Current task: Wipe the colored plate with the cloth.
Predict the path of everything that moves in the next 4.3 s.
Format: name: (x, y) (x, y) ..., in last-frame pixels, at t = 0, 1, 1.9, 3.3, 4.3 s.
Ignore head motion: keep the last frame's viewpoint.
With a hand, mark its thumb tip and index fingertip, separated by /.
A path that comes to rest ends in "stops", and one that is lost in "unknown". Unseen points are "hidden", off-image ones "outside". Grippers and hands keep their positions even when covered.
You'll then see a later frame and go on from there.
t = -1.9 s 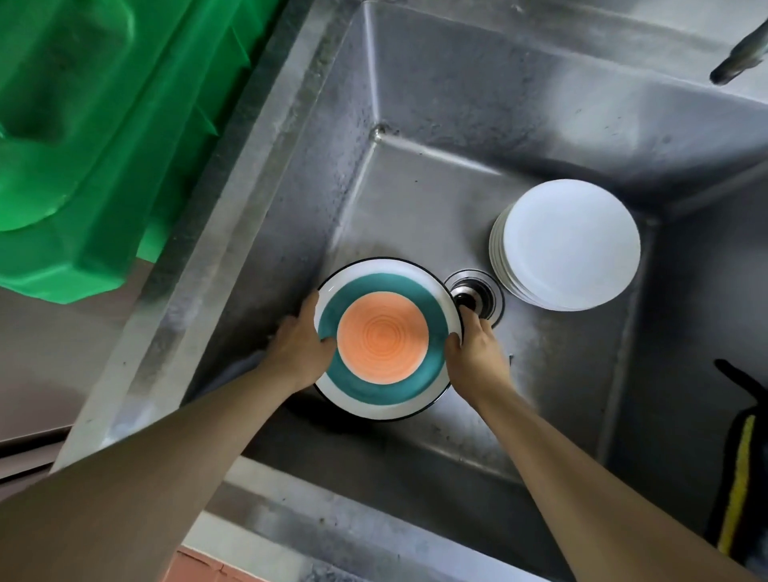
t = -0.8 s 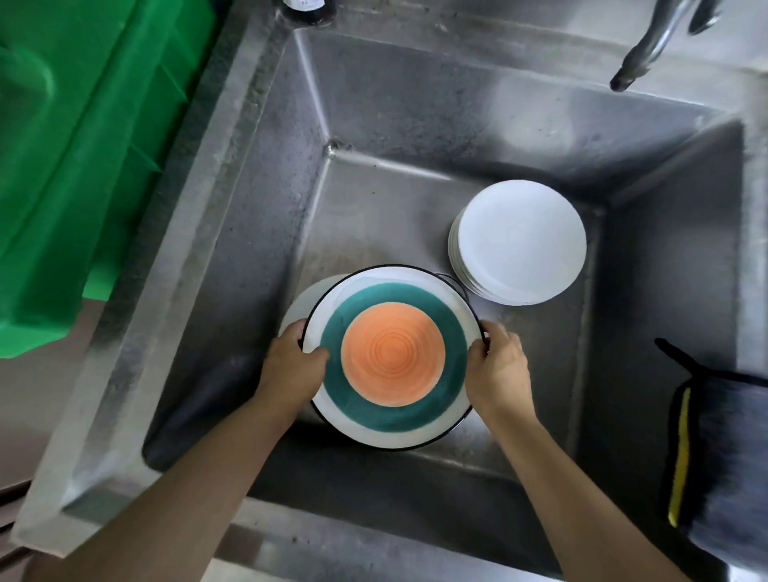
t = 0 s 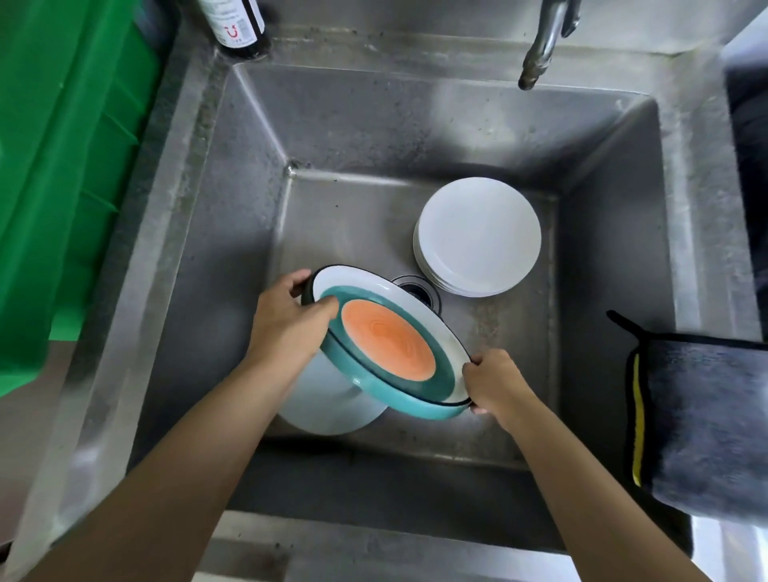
teal and orange plate: (388, 342) (397, 325) (454, 314) (550, 356) hidden
gray cloth with yellow trim: (703, 426) (703, 426) (703, 426) (685, 394) (639, 188)
left hand: (336, 303)/(318, 270) (362, 297)/(345, 286) (360, 236)/(367, 262) (462, 229)/(444, 223) unknown
right hand: (477, 370)/(467, 377) (472, 383)/(456, 386) (628, 383)/(672, 344) (744, 441)/outside unknown

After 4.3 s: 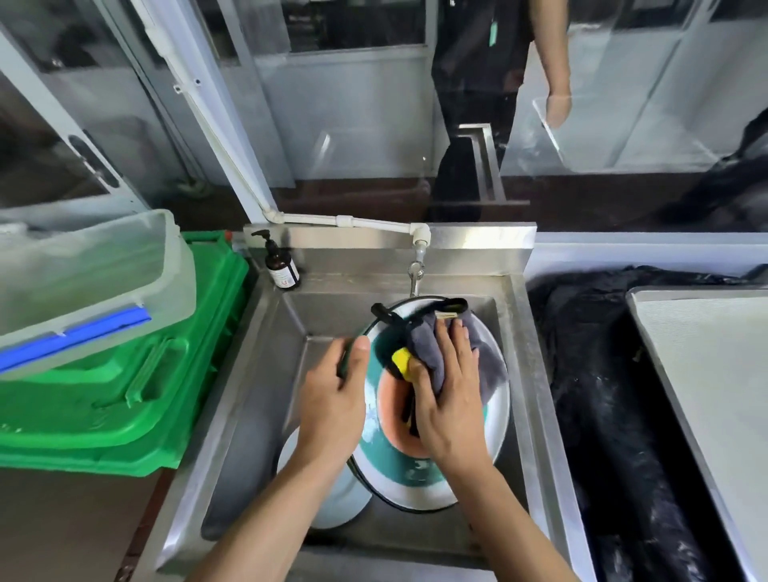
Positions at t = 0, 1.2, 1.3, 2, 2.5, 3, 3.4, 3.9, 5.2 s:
teal and orange plate: (424, 404) (354, 338) (346, 335) (383, 356) (370, 346) (369, 336) (361, 360) (361, 352) (356, 350)
gray cloth with yellow trim: (432, 354) (360, 426) (401, 411) (363, 318) (340, 386) (355, 365) (388, 309) (334, 344) (398, 306)
left hand: (359, 342)/(370, 349) (289, 276)/(303, 281) (281, 268)/(297, 277) (300, 283)/(316, 296) (286, 286)/(305, 297) (280, 275)/(300, 284) (290, 287)/(306, 294) (280, 290)/(298, 287) (278, 281)/(295, 292)
right hand: (413, 363)/(431, 320) (354, 451)/(342, 434) (377, 430)/(371, 411) (332, 353)/(332, 288) (313, 443)/(305, 362) (308, 376)/(387, 308) (380, 315)/(405, 269) (324, 336)/(308, 293) (406, 301)/(404, 271)

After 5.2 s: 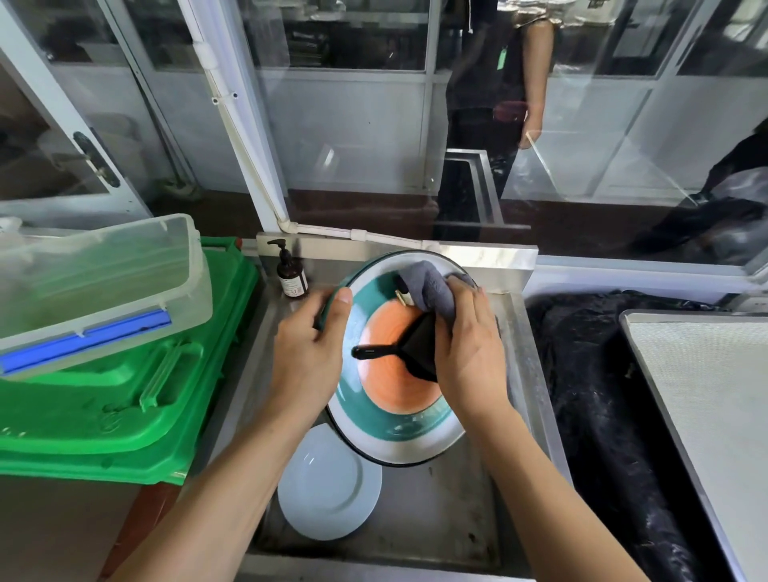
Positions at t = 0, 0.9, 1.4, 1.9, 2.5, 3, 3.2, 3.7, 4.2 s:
teal and orange plate: (408, 358) (392, 344) (385, 351) (398, 383) (386, 398) (399, 359) (399, 368) (388, 382) (397, 339)
gray cloth with yellow trim: (432, 318) (387, 425) (477, 359) (462, 320) (432, 328) (492, 338) (487, 336) (451, 320) (491, 325)
left hand: (340, 291)/(349, 301) (324, 282)/(336, 282) (313, 282)/(327, 286) (337, 306)/(351, 312) (364, 310)/(349, 318) (355, 284)/(345, 300) (342, 301)/(339, 314) (381, 297)/(365, 298) (328, 273)/(328, 293)
right hand: (444, 314)/(442, 286) (384, 435)/(369, 404) (487, 339)/(499, 318) (453, 301)/(464, 283) (429, 316)/(432, 290) (492, 318)/(493, 321) (493, 323)/(492, 319) (456, 315)/(457, 288) (496, 301)/(495, 310)

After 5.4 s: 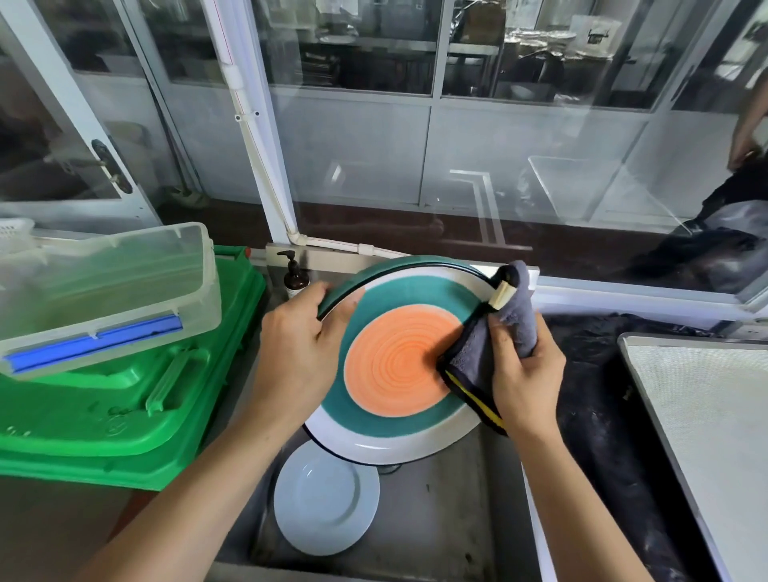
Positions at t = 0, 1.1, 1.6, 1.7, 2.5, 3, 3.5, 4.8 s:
teal and orange plate: (404, 360) (405, 363) (411, 350) (410, 340) (396, 396) (395, 366) (385, 368) (405, 381)
gray cloth with yellow trim: (491, 342) (488, 318) (496, 352) (485, 366) (469, 345) (492, 373) (412, 395) (433, 337)
left hand: (353, 288)/(345, 308) (380, 279)/(368, 288) (355, 271)/(353, 281) (346, 271)/(346, 291) (389, 307)/(367, 313) (339, 272)/(332, 296) (380, 314)/(368, 332) (368, 370)/(370, 357)
right hand: (496, 320)/(495, 326) (490, 303)/(494, 297) (510, 327)/(506, 324) (503, 338)/(497, 335) (471, 335)/(475, 312) (484, 350)/(488, 340) (436, 419)/(440, 371) (415, 361)/(439, 303)

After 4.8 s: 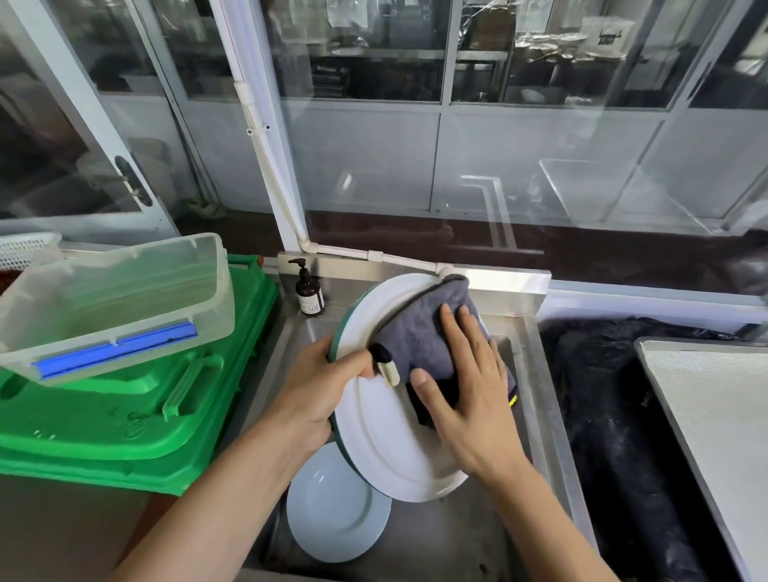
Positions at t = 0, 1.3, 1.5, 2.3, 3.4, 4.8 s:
teal and orange plate: (410, 386) (416, 353) (412, 334) (414, 355) (404, 339) (425, 376)
gray cloth with yellow trim: (438, 342) (427, 361) (402, 393) (470, 311) (407, 411) (456, 310)
left hand: (373, 375)/(376, 362) (382, 309)/(390, 312) (365, 294)/(375, 310) (374, 309)/(381, 304) (358, 305)/(368, 309) (395, 319)/(397, 316)
right hand: (420, 366)/(444, 308) (411, 368)/(415, 322) (375, 423)/(374, 367) (451, 303)/(463, 259) (384, 424)/(384, 370) (454, 282)/(458, 244)

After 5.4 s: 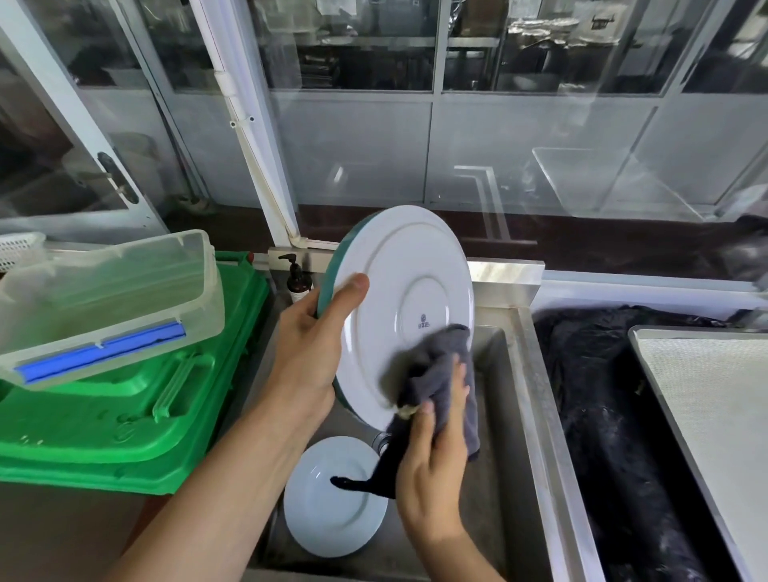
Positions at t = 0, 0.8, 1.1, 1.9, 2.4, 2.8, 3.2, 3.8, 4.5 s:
teal and orange plate: (402, 317) (406, 339) (419, 355) (407, 317) (397, 324) (442, 379) (461, 392) (456, 404) (435, 411)
gray cloth with yellow trim: (432, 402) (400, 379) (433, 300) (393, 402) (457, 422) (575, 481) (566, 495) (578, 495) (578, 495)
left hand: (364, 279)/(370, 277) (372, 303)/(384, 308) (388, 304)/(395, 297) (354, 275)/(368, 280) (351, 287)/(354, 288) (398, 331)/(397, 330) (436, 348)/(432, 358) (499, 434)/(489, 419) (380, 388)/(355, 360)
right hand: (417, 400)/(441, 354) (392, 386)/(395, 330) (420, 280)/(429, 230) (369, 421)/(379, 365) (470, 435)/(472, 394) (548, 494)/(552, 454) (534, 510)/(547, 476) (505, 355)/(511, 371) (517, 403)/(511, 416)

